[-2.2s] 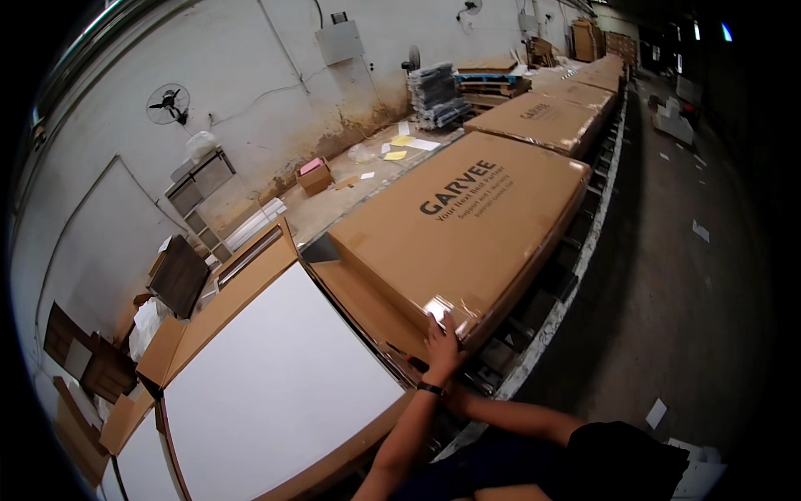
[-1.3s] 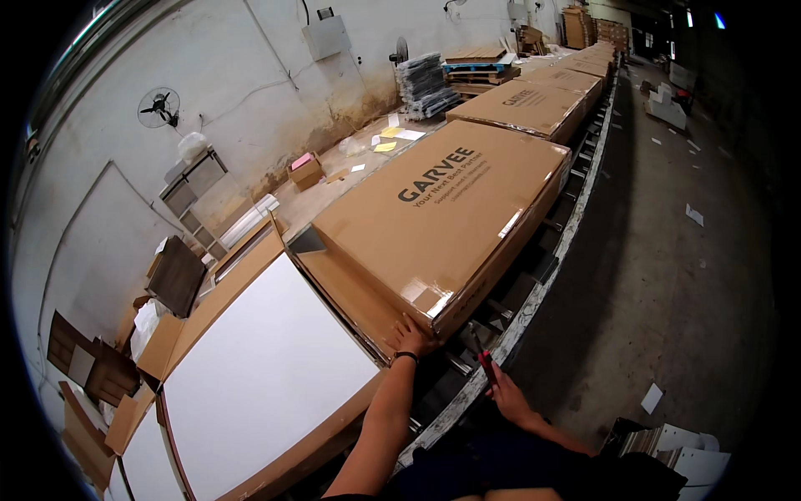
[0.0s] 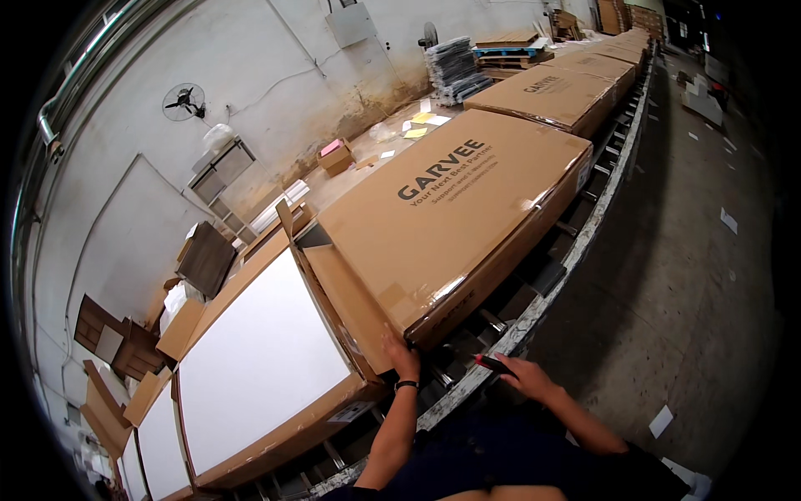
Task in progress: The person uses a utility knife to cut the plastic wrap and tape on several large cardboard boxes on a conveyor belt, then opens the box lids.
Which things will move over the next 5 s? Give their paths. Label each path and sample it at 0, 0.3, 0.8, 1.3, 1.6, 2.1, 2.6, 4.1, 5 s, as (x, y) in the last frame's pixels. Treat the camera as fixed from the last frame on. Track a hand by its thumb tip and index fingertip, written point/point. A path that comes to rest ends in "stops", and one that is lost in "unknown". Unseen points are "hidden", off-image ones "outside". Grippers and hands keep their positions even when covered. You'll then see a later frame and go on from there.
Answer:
red and black utility knife: (493, 364) (444, 329) (421, 328) (428, 322) (432, 318) (486, 283) (531, 257) (612, 163) (613, 145)
left hand: (410, 346)/(387, 323) (411, 343)/(387, 317) (411, 345)/(390, 320) (413, 344)/(396, 320) (411, 348)/(397, 322) (405, 352)/(397, 329) (415, 352)/(393, 326) (512, 217)/(505, 211) (531, 209)/(521, 205)
right hand: (505, 374)/(500, 349) (477, 324)/(456, 321) (450, 319)/(439, 317) (417, 331)/(419, 321) (458, 314)/(431, 314) (516, 294)/(493, 280) (544, 287)/(533, 256) (627, 169)/(613, 156) (622, 147)/(611, 136)

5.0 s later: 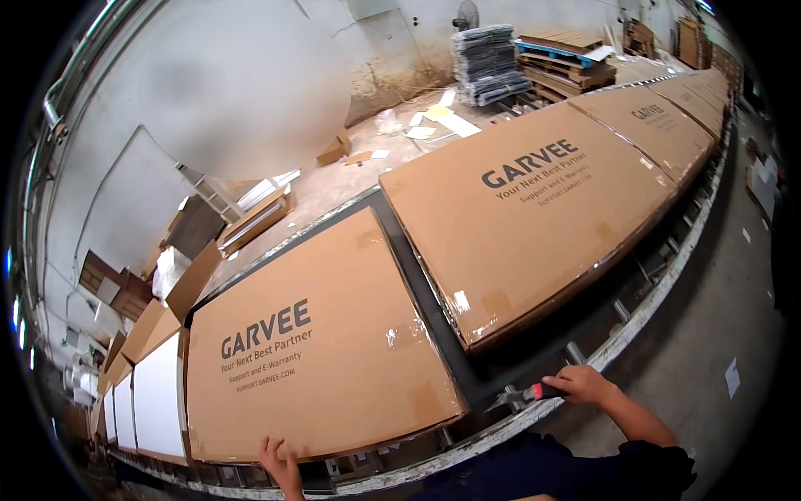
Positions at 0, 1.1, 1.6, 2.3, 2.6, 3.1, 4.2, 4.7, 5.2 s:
red and black utility knife: (538, 392) (388, 213) (382, 217) (410, 278) (446, 357) (466, 410) (481, 439) (539, 362) (377, 220)
right hand: (560, 392)/(542, 380) (393, 220)/(392, 206) (390, 220)/(385, 210) (415, 276)/(418, 281) (465, 367)/(462, 365) (486, 428)/(475, 404) (498, 464)/(489, 439) (535, 398)/(553, 364) (379, 231)/(380, 216)

